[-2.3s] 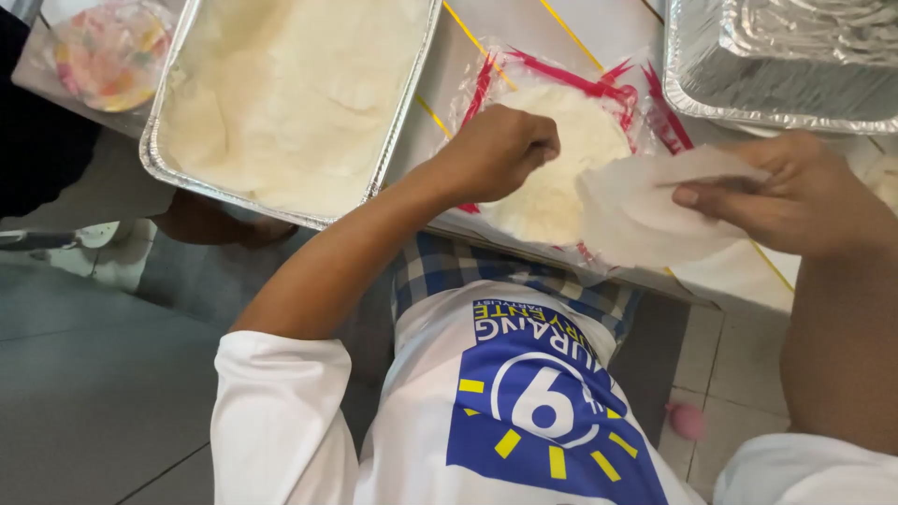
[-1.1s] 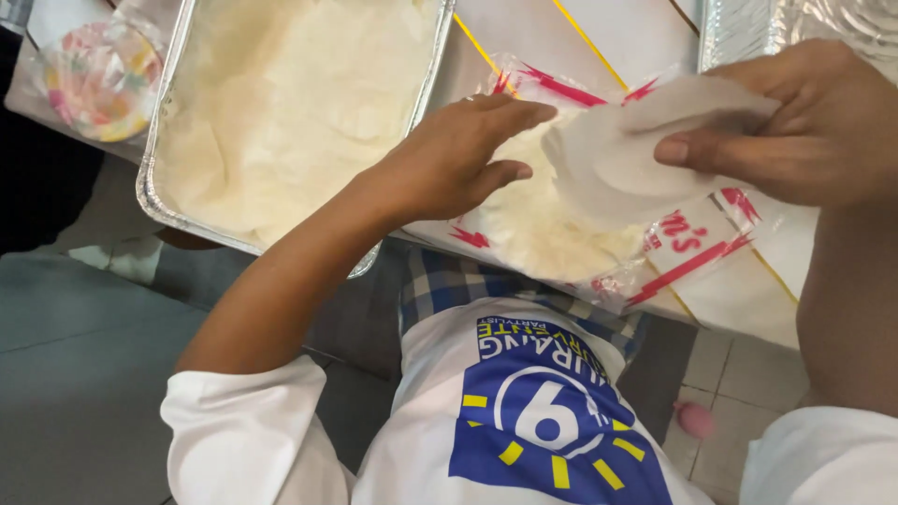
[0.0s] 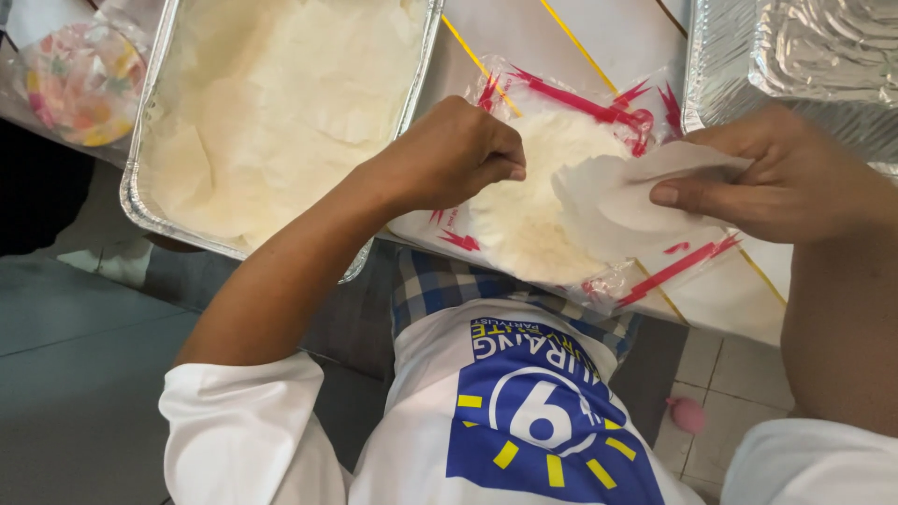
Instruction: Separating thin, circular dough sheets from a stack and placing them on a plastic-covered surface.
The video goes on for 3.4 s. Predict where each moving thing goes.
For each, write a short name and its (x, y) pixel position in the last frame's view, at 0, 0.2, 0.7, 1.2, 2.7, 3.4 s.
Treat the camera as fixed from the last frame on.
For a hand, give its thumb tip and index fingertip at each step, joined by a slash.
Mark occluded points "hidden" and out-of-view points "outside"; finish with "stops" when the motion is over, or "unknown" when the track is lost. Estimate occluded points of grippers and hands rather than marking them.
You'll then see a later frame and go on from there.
thin round dough sheet: (634, 201) (632, 198) (627, 216) (628, 223) (641, 233) (534, 125)
left hand: (520, 169)/(515, 174) (521, 170)/(536, 149) (535, 199)/(531, 200) (544, 211)/(584, 164) (478, 90)/(469, 100) (472, 171)/(467, 156)
right hand: (664, 201)/(684, 215) (665, 197)/(654, 198) (664, 216)/(646, 208) (659, 226)/(636, 211) (679, 240)/(656, 228) (577, 68)/(559, 66)

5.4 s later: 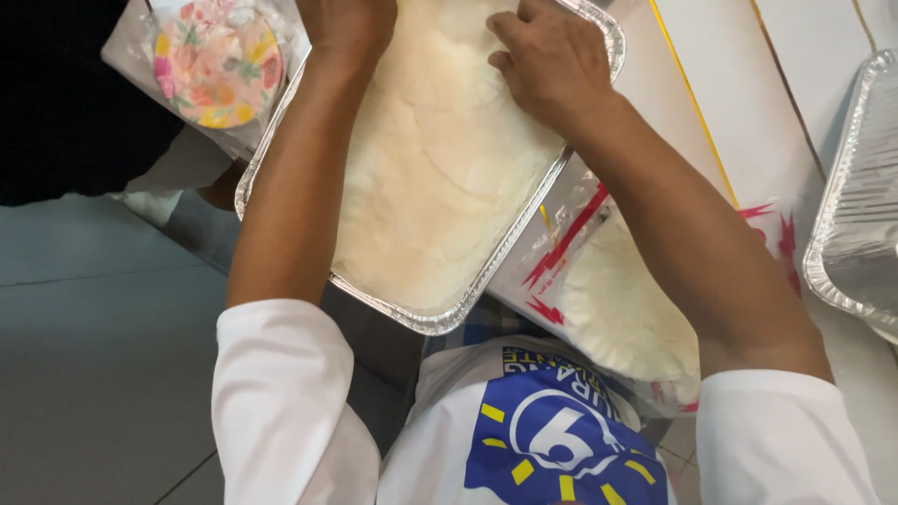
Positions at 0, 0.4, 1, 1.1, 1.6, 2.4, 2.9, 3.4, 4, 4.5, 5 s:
thin round dough sheet: (438, 84) (489, 104) hidden hidden hidden hidden hidden hidden hidden hidden hidden
right hand: (497, 57)/(498, 26) (629, 146)/(639, 114) (707, 389)/(733, 364) (696, 391)/(719, 368) (645, 400)/(655, 387) (652, 422)/(662, 412) (675, 429)/(686, 417) (635, 412)/(651, 400) (612, 395)/(628, 384) (616, 389)/(617, 388) (623, 388)/(624, 384)

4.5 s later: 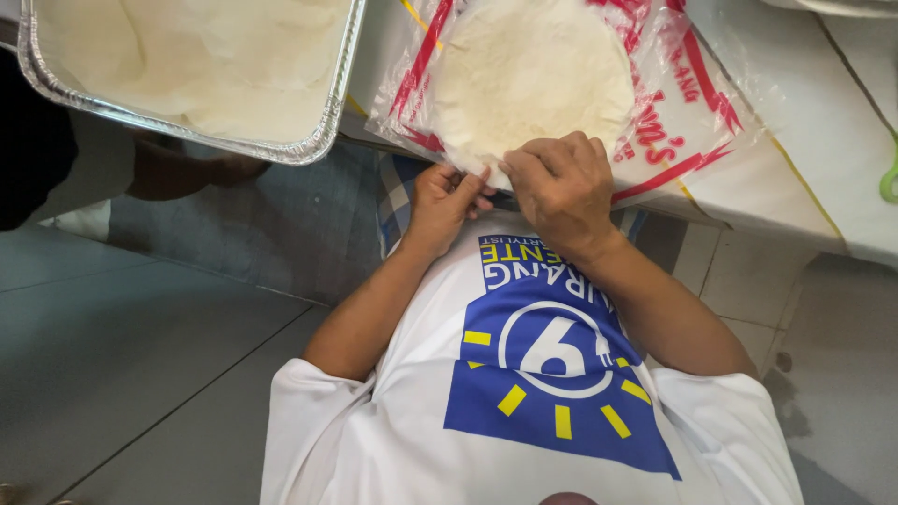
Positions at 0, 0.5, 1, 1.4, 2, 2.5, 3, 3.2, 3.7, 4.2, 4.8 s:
thin round dough sheet: (530, 84) (529, 85) (528, 80) (529, 83) (525, 83) (523, 84) (523, 80) (524, 78) (522, 76) (510, 61) (513, 63)
left hand: (487, 168)/(485, 174) (484, 171)/(482, 184) (479, 172)/(485, 148) (482, 172)/(500, 134) (486, 187)/(500, 155) (542, 198)/(535, 159) (539, 193)/(536, 158) (535, 193)/(537, 164) (539, 187)/(537, 161) (538, 191)/(522, 151) (521, 189)/(506, 150)
right hand: (506, 157)/(510, 160) (509, 149)/(515, 152) (521, 139)/(527, 144) (496, 169)/(517, 120) (526, 132)/(532, 108) (529, 125)/(533, 104) (535, 138)/(538, 94) (535, 139)/(547, 116) (542, 126)/(559, 116) (514, 125)/(518, 92) (526, 84)/(532, 86)

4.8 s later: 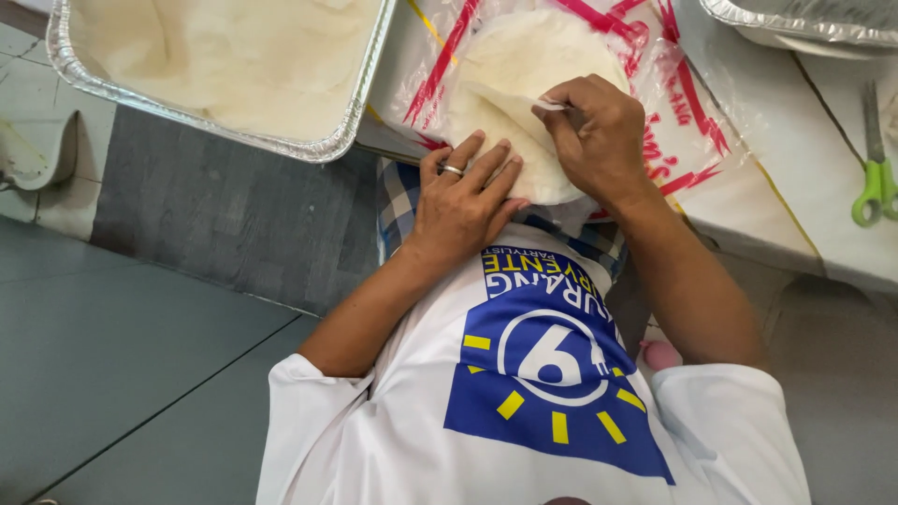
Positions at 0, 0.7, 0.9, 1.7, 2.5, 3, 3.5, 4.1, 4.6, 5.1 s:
thin round dough sheet: (522, 84) (501, 70) (507, 72) (524, 78) (520, 64) (526, 63) (552, 84) (585, 116) (579, 128) (577, 118)
left hand: (531, 198)/(519, 161) (522, 191)/(501, 146) (521, 190)/(500, 145) (526, 166)/(497, 107) (521, 163)/(493, 115) (520, 152)/(496, 98) (516, 155)/(540, 46) (554, 148)/(551, 130) (564, 125)/(544, 116) (567, 116)/(547, 106)
right hand: (539, 101)/(544, 104) (506, 86)/(520, 89) (521, 76)/(531, 88) (538, 73)/(546, 90) (534, 65)/(551, 86) (539, 67)/(550, 87) (537, 144)/(576, 67) (566, 180)/(619, 123) (571, 170)/(596, 144) (584, 148)/(598, 154)

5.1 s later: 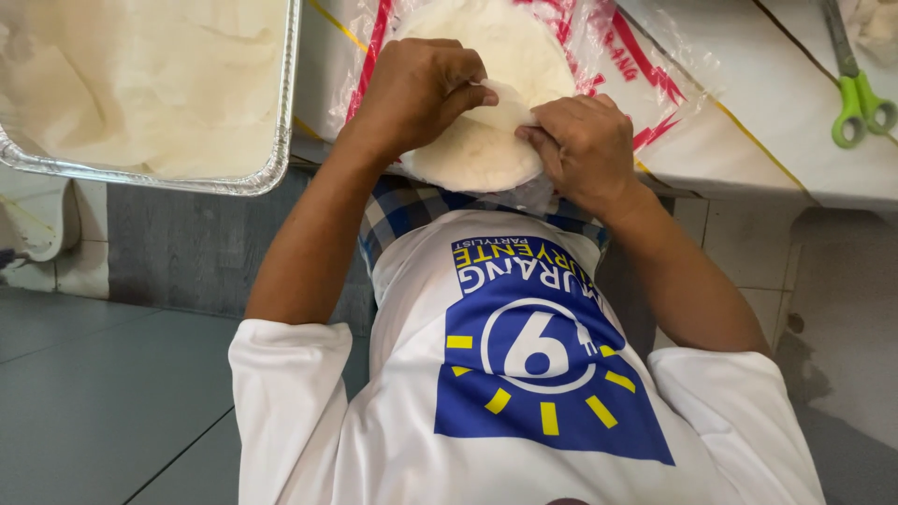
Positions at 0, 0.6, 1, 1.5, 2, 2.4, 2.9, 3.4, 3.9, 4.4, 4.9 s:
thin round dough sheet: (505, 95) (503, 85) (511, 92) (504, 75) (496, 73) (502, 81) (504, 88) (490, 84) (453, 92) (446, 102) (459, 89)
left hand: (494, 95)/(472, 89) (492, 74)/(472, 72) (491, 99)/(479, 76) (482, 106)/(481, 85) (481, 111)/(468, 80) (479, 119)/(468, 103) (487, 96)/(466, 87) (462, 95)/(428, 36) unknown
right hand: (520, 124)/(536, 128) (525, 108)/(547, 110) (526, 143)/(534, 104) (514, 124)/(530, 110) (508, 121)/(540, 116) (512, 128)/(517, 112) (515, 120)/(524, 95) (498, 125)/(513, 103) (495, 117)/(507, 111) (497, 121)/(505, 115) (513, 110)/(527, 112)

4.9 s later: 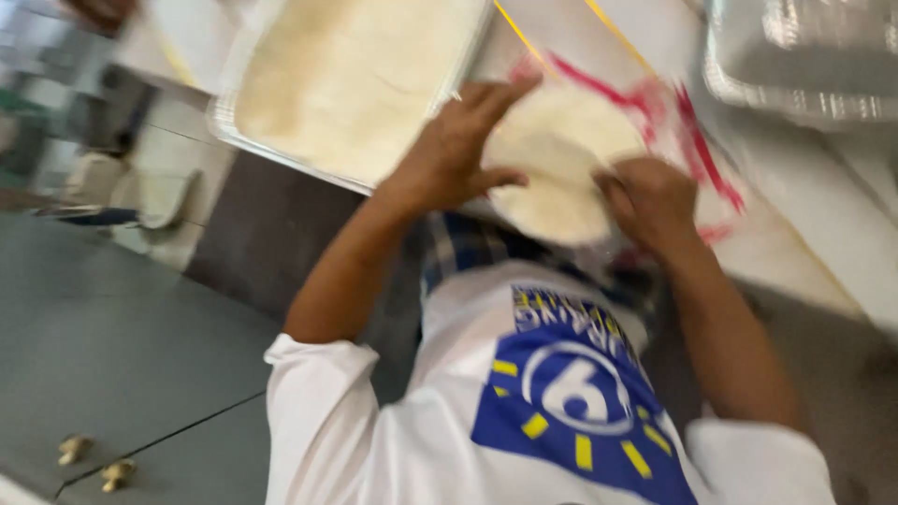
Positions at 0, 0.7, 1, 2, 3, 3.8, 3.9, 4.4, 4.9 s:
thin round dough sheet: (558, 147) (577, 142) (582, 144) (593, 152) (601, 149) (597, 143) (597, 142) (589, 138) (591, 130)
left hand: (527, 182)/(530, 78) (552, 169)/(552, 132) (563, 152)/(556, 144) (566, 153)/(563, 132) (586, 144)/(572, 135) (586, 126)/(567, 126) (585, 126)/(565, 126) (585, 123)/(565, 123) (587, 112)/(576, 114)
right hand: (600, 171)/(610, 177) (594, 168)/(608, 160) (582, 167)/(599, 162) (594, 195)/(618, 157) (608, 170)/(621, 162) (613, 155)/(633, 155) (613, 150)/(630, 149) (598, 148)/(622, 152) (603, 135)/(631, 139)

